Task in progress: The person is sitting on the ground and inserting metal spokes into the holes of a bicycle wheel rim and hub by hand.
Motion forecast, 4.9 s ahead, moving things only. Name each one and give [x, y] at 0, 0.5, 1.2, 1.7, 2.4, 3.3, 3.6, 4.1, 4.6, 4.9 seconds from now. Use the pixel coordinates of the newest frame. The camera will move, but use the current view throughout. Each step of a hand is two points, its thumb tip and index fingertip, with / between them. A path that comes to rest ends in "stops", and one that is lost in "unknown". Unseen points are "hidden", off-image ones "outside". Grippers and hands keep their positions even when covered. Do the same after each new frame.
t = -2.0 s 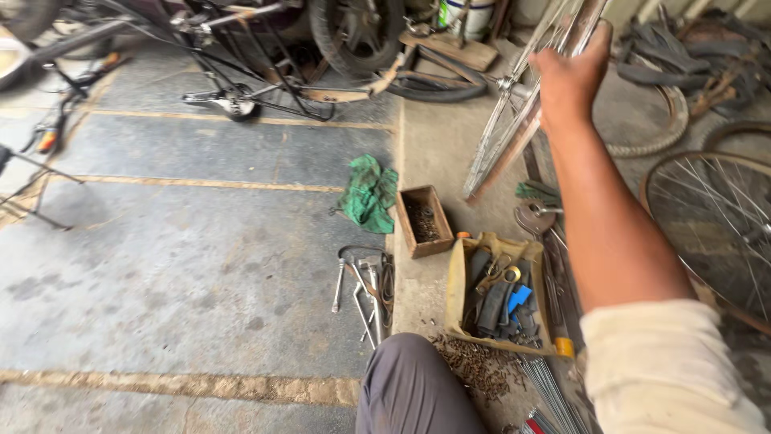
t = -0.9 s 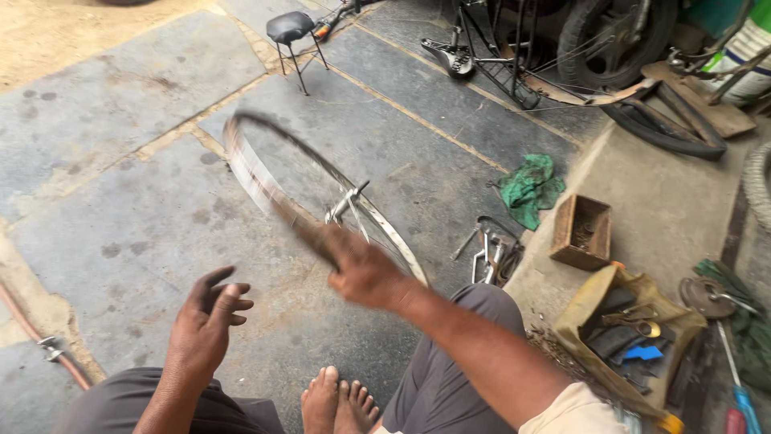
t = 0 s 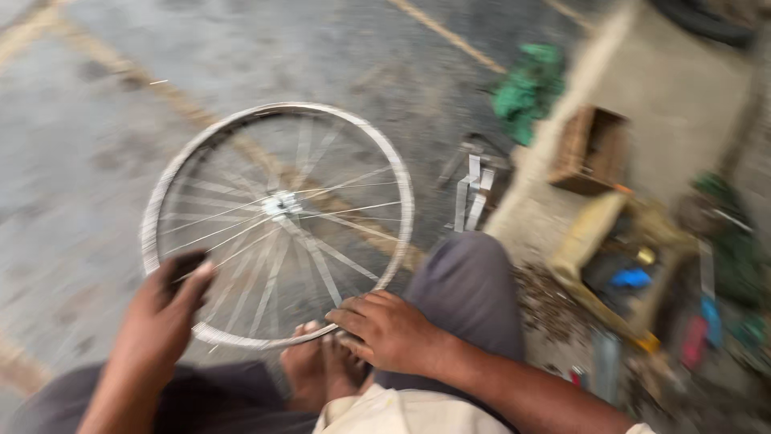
bundle of metal spokes: hidden outside outside outside [379, 299] [302, 312] [316, 314] [323, 315] [326, 317] [309, 308]
left hand: [212, 264]/[212, 258] [355, 319]/[356, 329] [384, 315]/[364, 327] [401, 318]/[393, 306] [375, 274]/[380, 268] [311, 296]/[315, 278] [322, 301]/[328, 281] [330, 305]/[344, 285] [331, 305]/[340, 287] [320, 298]/[329, 278]
right hand: [349, 343]/[336, 315] [628, 409]/[628, 403] outside [658, 424]/[651, 414] [379, 289]/[372, 283] [295, 253]/[311, 256] [310, 247]/[321, 252] [319, 225]/[333, 231] [308, 245]/[321, 248] [307, 237]/[311, 235]

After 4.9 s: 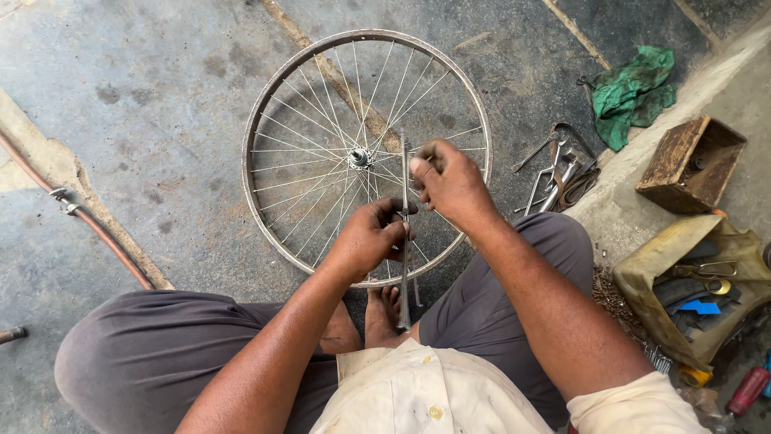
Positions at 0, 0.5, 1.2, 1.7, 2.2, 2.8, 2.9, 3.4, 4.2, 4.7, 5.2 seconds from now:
bundle of metal spokes: [405, 227] [438, 212] [448, 218] [443, 209] [437, 199] [352, 173] [354, 176] [201, 138] [372, 160] [390, 160] [389, 185]
single metal spoke: hidden hidden hidden hidden hidden hidden hidden [434, 297] [490, 107] stops
left hand: [407, 226]/[417, 211] [417, 229]/[429, 214] [421, 239]/[427, 224] [415, 167]/[425, 154] [408, 221]/[415, 207] [350, 156]/[345, 133] [347, 149]/[346, 130] [197, 128]/[187, 111] [371, 165]/[375, 146] [389, 172]/[389, 151] [397, 163]/[398, 157]
right hand: [414, 162]/[415, 163] [485, 161]/[480, 169] [499, 167]/[486, 153] [460, 131]/[451, 122] [469, 136]/[458, 135] [387, 208]/[391, 214] [370, 214]/[380, 222] [448, 299]/[461, 298] [492, 128]/[499, 125] [487, 88]/[487, 83] [408, 98]/[408, 113]

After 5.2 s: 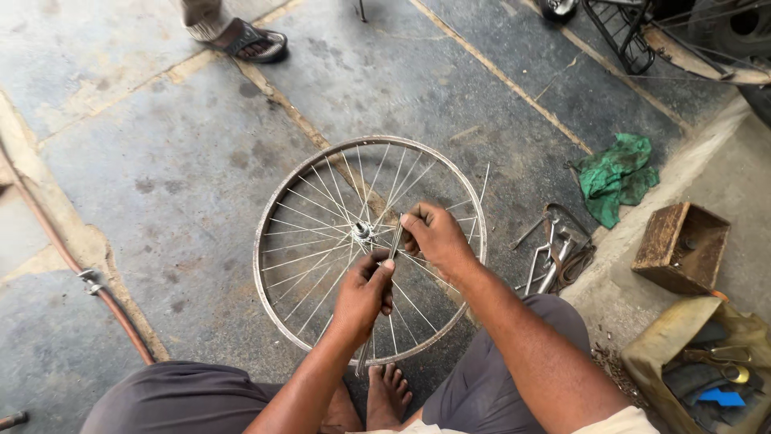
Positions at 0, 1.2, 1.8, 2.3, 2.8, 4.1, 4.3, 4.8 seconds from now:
bundle of metal spokes: [384, 283] [339, 254] [342, 279] [368, 267] [383, 293] [389, 317] stops
left hand: [392, 263]/[393, 254] [345, 244]/[343, 257] [354, 241]/[352, 255] [383, 248]/[374, 260] [398, 263]/[393, 277] [393, 275]/[401, 279] [390, 275]/[397, 278] [401, 280]/[401, 258]
right hand: [399, 210]/[400, 221] outside outside [410, 254]/[412, 249] [424, 230]/[412, 207] [411, 229]/[411, 227] [415, 231]/[416, 230] [417, 236]/[418, 225]

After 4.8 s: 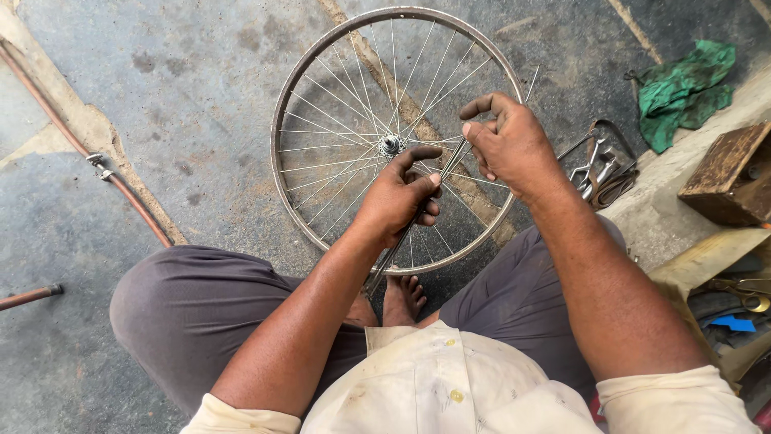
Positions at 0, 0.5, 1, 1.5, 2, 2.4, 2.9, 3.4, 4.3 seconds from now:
bundle of metal spokes: [419, 211] [424, 214] [431, 209] [423, 214] [429, 198] [431, 192] [446, 214] stops
left hand: [438, 179]/[439, 156] [438, 193]/[445, 182] [439, 193]/[443, 187] [434, 188]/[436, 182] [430, 179]/[432, 176] [433, 181]/[431, 176] [450, 203]/[450, 202] [447, 204]/[447, 203] [443, 205]/[443, 203]
right hand: [463, 127]/[465, 117] [448, 147]/[460, 152] [466, 150]/[472, 161] [458, 151]/[459, 150] [462, 148]/[458, 143] [473, 131]/[464, 133] [465, 166]/[449, 151] [467, 153]/[453, 152] [457, 160]/[449, 156]

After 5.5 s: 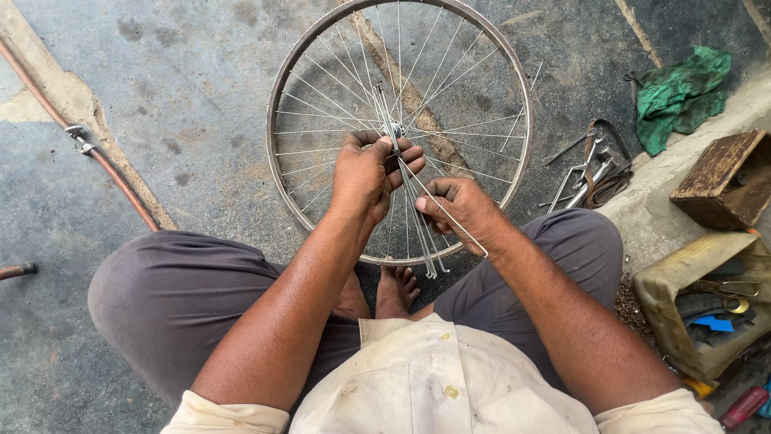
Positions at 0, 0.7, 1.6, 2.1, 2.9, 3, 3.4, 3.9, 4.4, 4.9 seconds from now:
bundle of metal spokes: [405, 178] [420, 183] [361, 188] [401, 168] [417, 179] [419, 179] [424, 198] [438, 204] [541, 175] [595, 168]
single metal spoke: [442, 209] [442, 204] [468, 244] [587, 113] [513, 118] [505, 127] [488, 114] [471, 111] stops
left hand: [383, 139]/[380, 134] [417, 162]/[405, 127] [360, 138]/[347, 121] [406, 160]/[406, 145] [416, 181]/[419, 171] [417, 184]/[421, 175] [423, 205]/[426, 194] [433, 213]/[436, 196] [483, 189]/[467, 183] [456, 245]/[463, 225]
right hand: [417, 200]/[425, 211] [443, 202]/[448, 201] [429, 228]/[436, 227] [554, 110]/[557, 121] [480, 149]/[486, 153] [476, 150]/[486, 157] [475, 138]/[483, 134] [520, 109]/[521, 98] [549, 162]/[541, 150] [592, 167]/[609, 152]

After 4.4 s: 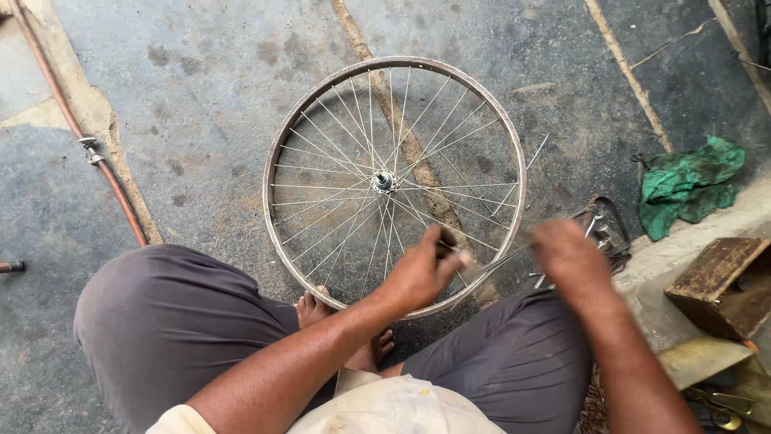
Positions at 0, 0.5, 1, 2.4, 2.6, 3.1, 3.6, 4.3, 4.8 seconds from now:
spoked metal bicycle wheel: [384, 183] [385, 180] [340, 149] [288, 208] [276, 217] [284, 241] [282, 242] [271, 249] [282, 237]
bundle of metal spokes: [524, 253] [587, 248] stops
single metal spoke: [464, 181] [464, 181] [464, 181] hidden [462, 171] [517, 204] [391, 257] [376, 258] [358, 256]
left hand: [461, 261]/[448, 250] [434, 306]/[444, 287] [320, 286]/[339, 267] [52, 198]/[64, 132] [31, 161]/[32, 92] [240, 433]/[123, 366] [65, 269]/[58, 188] [8, 313]/[9, 217] [108, 261]/[154, 256]
right hand: [535, 240]/[528, 227] [584, 247]/[603, 234] [473, 226]/[462, 204] [455, 183]/[461, 172] [460, 164]/[471, 144] [476, 201]/[464, 202] [382, 244]/[383, 240] [358, 246]/[358, 243] [347, 240]/[322, 250]

